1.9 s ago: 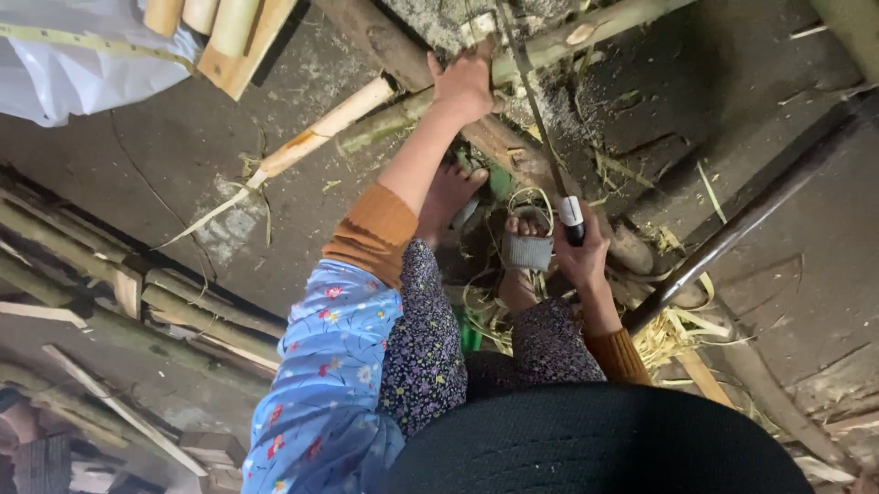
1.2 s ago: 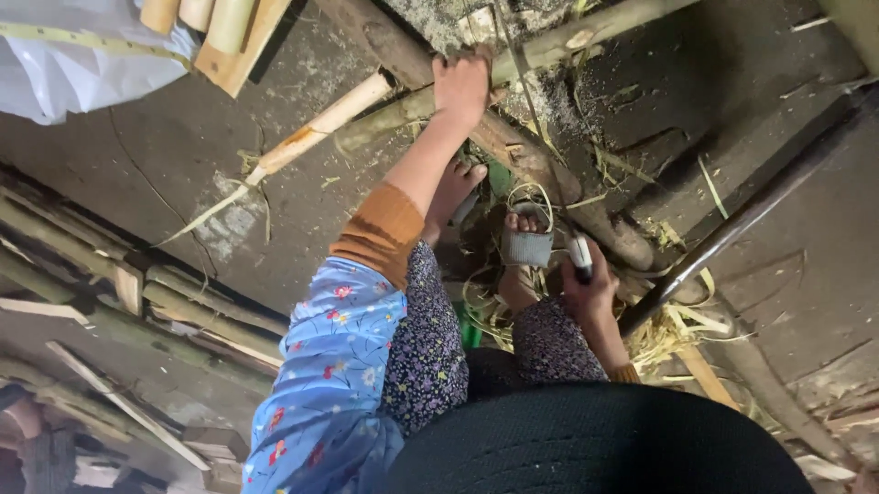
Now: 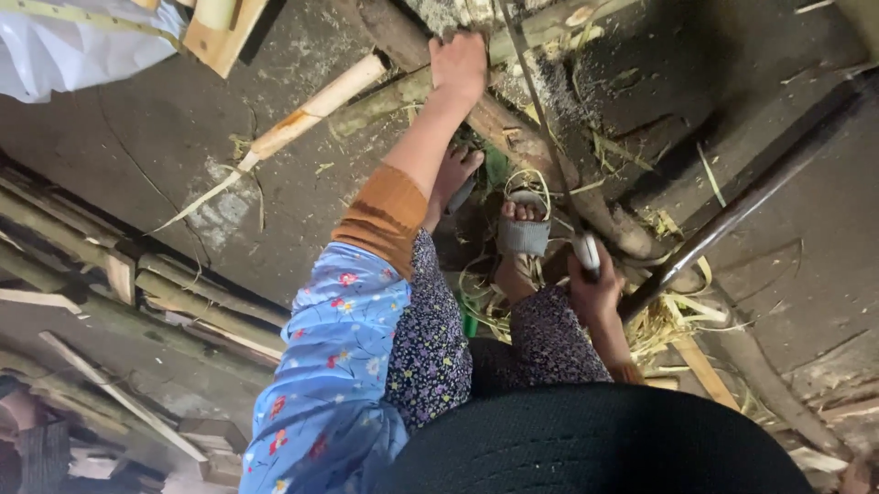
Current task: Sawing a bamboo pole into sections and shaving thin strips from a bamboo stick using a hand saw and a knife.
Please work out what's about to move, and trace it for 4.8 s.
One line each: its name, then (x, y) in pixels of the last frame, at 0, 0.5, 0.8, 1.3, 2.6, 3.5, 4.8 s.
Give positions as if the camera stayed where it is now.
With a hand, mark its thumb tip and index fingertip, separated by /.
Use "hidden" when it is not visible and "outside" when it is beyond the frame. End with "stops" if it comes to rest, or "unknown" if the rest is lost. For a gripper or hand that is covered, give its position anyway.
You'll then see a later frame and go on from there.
hand saw: (549, 143) (551, 158) (538, 111) (544, 121) (545, 144) (541, 138) (540, 124)
long green pole: (538, 32) (539, 33) (538, 27) (536, 28) (507, 19) (525, 17) (525, 17)
left hand: (462, 70)/(470, 69) (481, 79)/(472, 63) (472, 85)/(472, 68) (479, 82)/(471, 46) (473, 50)/(467, 30) (471, 65)/(467, 63) (474, 72)/(472, 58)
right hand: (574, 260)/(594, 237) (578, 277)/(596, 259) (558, 210)/(577, 184) (568, 224)/(582, 206) (570, 266)/(592, 246) (568, 259)/(590, 240) (562, 240)/(579, 222)

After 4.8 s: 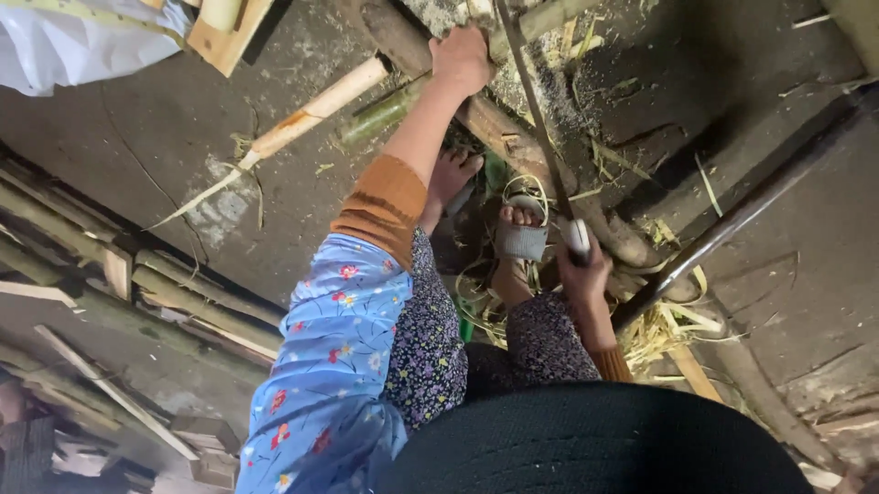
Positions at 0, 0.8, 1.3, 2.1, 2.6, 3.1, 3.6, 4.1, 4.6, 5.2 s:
hand saw: (541, 130) (548, 152) (541, 122) (552, 148) (549, 139) (542, 125) (540, 119) (543, 123) (541, 139) (543, 137)
long green pole: (529, 25) (515, 26) (516, 30) (514, 32) (518, 27) (518, 27) (525, 27) (526, 34) (525, 35) (557, 47)
left hand: (477, 77)/(475, 64) (470, 66)/(460, 28) (460, 63)/(463, 30) (462, 69)/(464, 58) (460, 70)/(460, 47) (464, 62)/(460, 33) (452, 66)/(457, 7) (463, 57)/(464, 11) (464, 52)/(464, 20) (463, 77)/(470, 49)
right hand: (561, 245)/(578, 228) (573, 279)/(592, 259) (563, 218)/(578, 195) (572, 260)/(585, 245) (573, 242)/(590, 222) (567, 221)/(582, 196) (561, 210)/(578, 188) (562, 224)/(579, 202) (561, 243)/(578, 220) (564, 247)/(585, 225)

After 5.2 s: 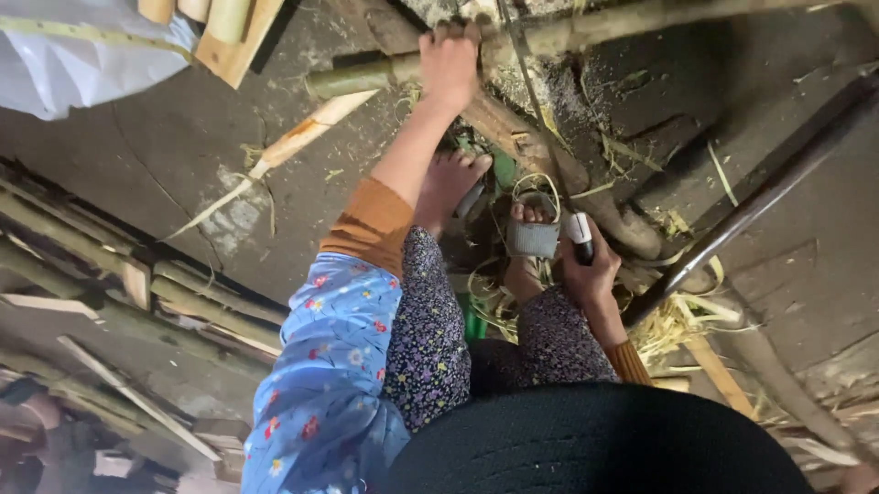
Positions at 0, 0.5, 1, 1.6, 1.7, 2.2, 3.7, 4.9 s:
hand saw: (543, 129) (540, 130) (553, 140) (557, 140) (549, 127) (551, 143) (538, 116) (531, 96)
long green pole: (556, 36) (511, 16) (544, 28) (547, 32) (550, 29) (539, 24) (552, 10) (551, 19)
left hand: (461, 70)/(468, 41) (464, 56)/(466, 11) (463, 48)/(472, 33) (477, 41)/(472, 20) (473, 51)/(473, 47) (468, 53)/(475, 22) (480, 68)/(468, 56) (471, 73)/(469, 48)
right hand: (566, 240)/(587, 217) (568, 236)/(586, 211) (568, 254)/(590, 229) (563, 252)/(580, 231) (558, 227)/(573, 206) (569, 258)/(587, 235) (557, 240)/(579, 214) (544, 205)/(550, 194)

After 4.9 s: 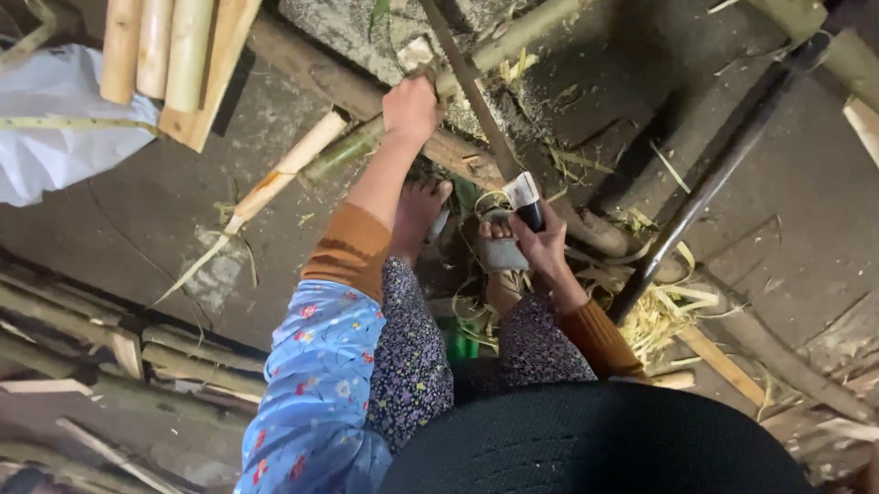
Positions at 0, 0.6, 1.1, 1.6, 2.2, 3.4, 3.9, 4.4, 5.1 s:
hand saw: (485, 121) (699, 110) (676, 80) (676, 80) (676, 80) (737, 140) (498, 134) (497, 140) (479, 120)
long green pole: (494, 52) (489, 60) (491, 101) (467, 173) (480, 79) (473, 29) (473, 35) (474, 41) (474, 43)
left hand: (429, 107)/(424, 85) (444, 112)/(417, 99) (392, 175)/(374, 149) (414, 193)/(377, 175) (428, 124)/(383, 122) (406, 73)/(404, 50) (411, 82)/(405, 61) (424, 99)/(410, 49) (410, 86)/(408, 59)
right hand: (513, 219)/(517, 208) (623, 216)/(656, 203) (563, 190)/(615, 162) (492, 185)/(522, 158) (607, 170)/(652, 142) (614, 260)/(629, 256) (544, 255)/(561, 237) (544, 262)/(561, 242) (523, 218)/(536, 195)

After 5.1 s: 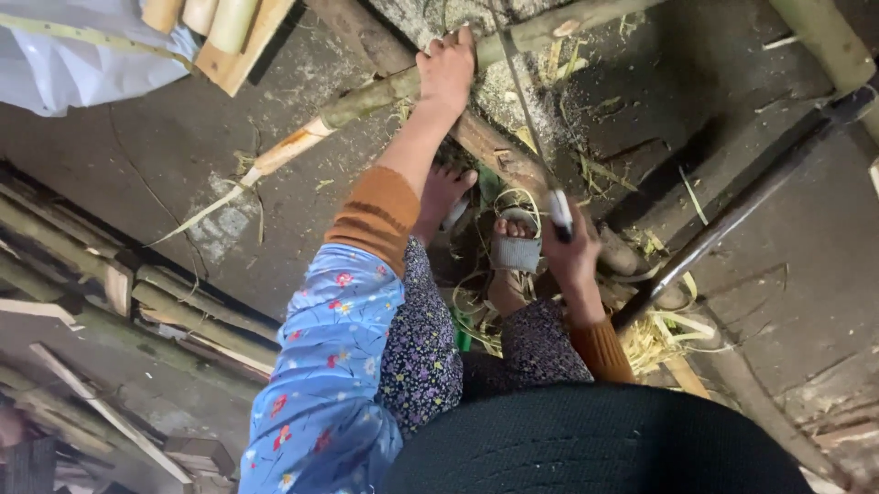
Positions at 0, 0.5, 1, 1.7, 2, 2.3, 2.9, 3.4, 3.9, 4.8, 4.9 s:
hand saw: (526, 117) (533, 122) (529, 123) (536, 132) (543, 159) (543, 153) (544, 155) (539, 159) (550, 174) (547, 169) (543, 149)
long green pole: (529, 36) (536, 34) (527, 35) (531, 36) (524, 40) (513, 39) (525, 38) (501, 36) (470, 37) (512, 48) (518, 45)
left hand: (455, 71)/(458, 42) (456, 73)/(459, 43) (454, 71)/(459, 55) (456, 76)/(464, 61) (455, 61)/(460, 59) (454, 70)/(459, 60) (448, 69)/(456, 58) (444, 53)/(450, 41) (465, 73)/(459, 37) (450, 68)/(450, 68) (452, 71)/(454, 72)
right hand: (555, 223)/(572, 202) (552, 222)/(567, 202) (549, 228)/(563, 213) (559, 249)/(574, 237) (569, 283)/(586, 261) (564, 264)/(585, 243) (570, 280)/(589, 262) (568, 281)/(587, 256) (571, 298)/(589, 286) (575, 289)/(590, 270) (559, 255)/(570, 248)

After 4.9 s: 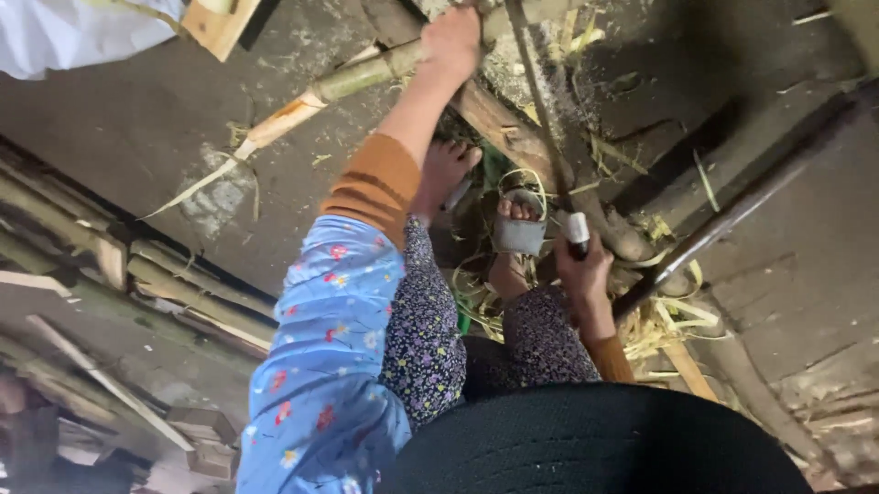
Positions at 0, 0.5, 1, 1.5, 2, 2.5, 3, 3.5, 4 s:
hand saw: (547, 126) (536, 132) (542, 133) (550, 134) (620, 128) (831, 159) (826, 149) (837, 182) (837, 182)
long green pole: (522, 14) (519, 11) (541, 29) (545, 26) outside stops
short green pole section: hidden hidden hidden hidden (401, 96) (375, 136) (315, 159) (278, 185) (27, 322)
long-handled dark knife: (750, 196) (750, 196) (750, 196) (750, 196) (750, 196) (750, 196) (750, 196) (801, 192) outside
left hand: (452, 44)/(455, 45) (453, 37)/(457, 36) (463, 58)/(466, 51) (472, 46)/(465, 35) (476, 80)/(462, 57) (396, 149)/(370, 128) (337, 184)/(313, 149) (317, 205)/(284, 166) (175, 271)/(87, 287)
right hand: (562, 238)/(574, 231) (564, 253)/(576, 232) (560, 258)/(581, 237) (556, 253)/(575, 235) (591, 241)/(616, 227) (672, 234)/(711, 231) (690, 213)/(732, 200) (632, 231)/(662, 233) (607, 383)/(634, 367)

